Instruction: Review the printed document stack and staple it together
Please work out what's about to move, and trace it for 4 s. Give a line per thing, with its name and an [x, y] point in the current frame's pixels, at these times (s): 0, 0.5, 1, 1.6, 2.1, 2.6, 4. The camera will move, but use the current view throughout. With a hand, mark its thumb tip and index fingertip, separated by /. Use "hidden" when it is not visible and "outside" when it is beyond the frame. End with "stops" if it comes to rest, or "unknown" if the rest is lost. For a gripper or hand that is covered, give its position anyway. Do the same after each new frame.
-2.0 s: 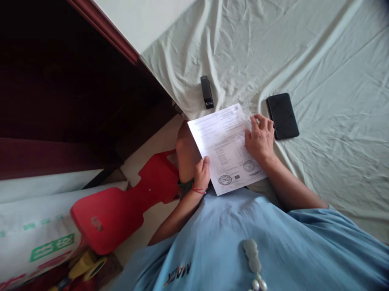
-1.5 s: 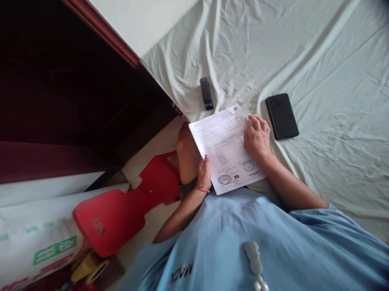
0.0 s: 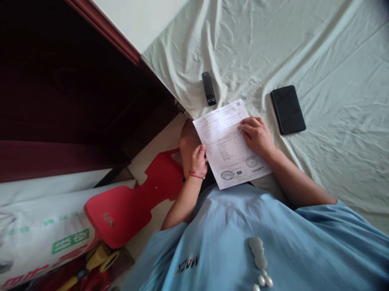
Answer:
stack of printed white documents: [231, 144] [233, 140] [235, 138] [237, 139] [234, 139] [234, 143] [240, 147]
left hand: [206, 142]/[205, 148] [207, 139]/[209, 143] [212, 139]/[211, 146] [216, 146]/[212, 154] [218, 149]/[213, 157] [216, 153]/[210, 161] [220, 154]/[213, 163]
right hand: [243, 130]/[235, 130] [237, 143]/[233, 139] [235, 139]/[224, 132] [235, 141]/[226, 134] [242, 133]/[237, 131] [254, 129]/[256, 132] unknown

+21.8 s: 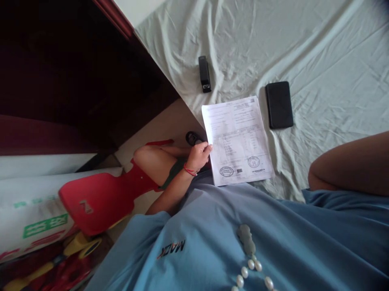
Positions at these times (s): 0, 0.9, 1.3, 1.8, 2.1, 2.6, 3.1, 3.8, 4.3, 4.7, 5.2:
left hand: [213, 145]/[208, 154] [217, 143]/[212, 153] [215, 142]/[210, 152] [217, 140]/[211, 150] [218, 140]/[210, 150] [216, 140]/[209, 150] [212, 136]/[206, 148] [213, 136]/[210, 145] [218, 137]/[217, 145] stops

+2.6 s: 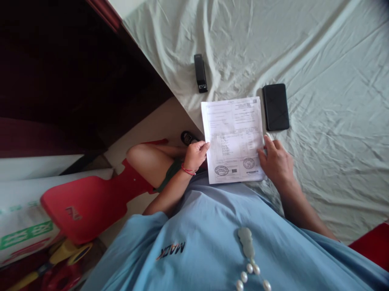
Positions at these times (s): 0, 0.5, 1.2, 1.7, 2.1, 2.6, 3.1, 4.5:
left hand: [213, 142]/[206, 152] [208, 138]/[202, 150] [210, 138]/[206, 147] [214, 140]/[214, 147] [214, 140]/[214, 145] [215, 141]/[215, 147] [205, 137]/[209, 143] [203, 138]/[207, 144]
right hand: [261, 150]/[262, 139] [258, 144]/[260, 136] [255, 141]/[257, 131] [257, 138]/[256, 134] [252, 120]/[250, 118] [220, 106]/[216, 105] [217, 101]/[216, 108] [223, 102]/[220, 108]

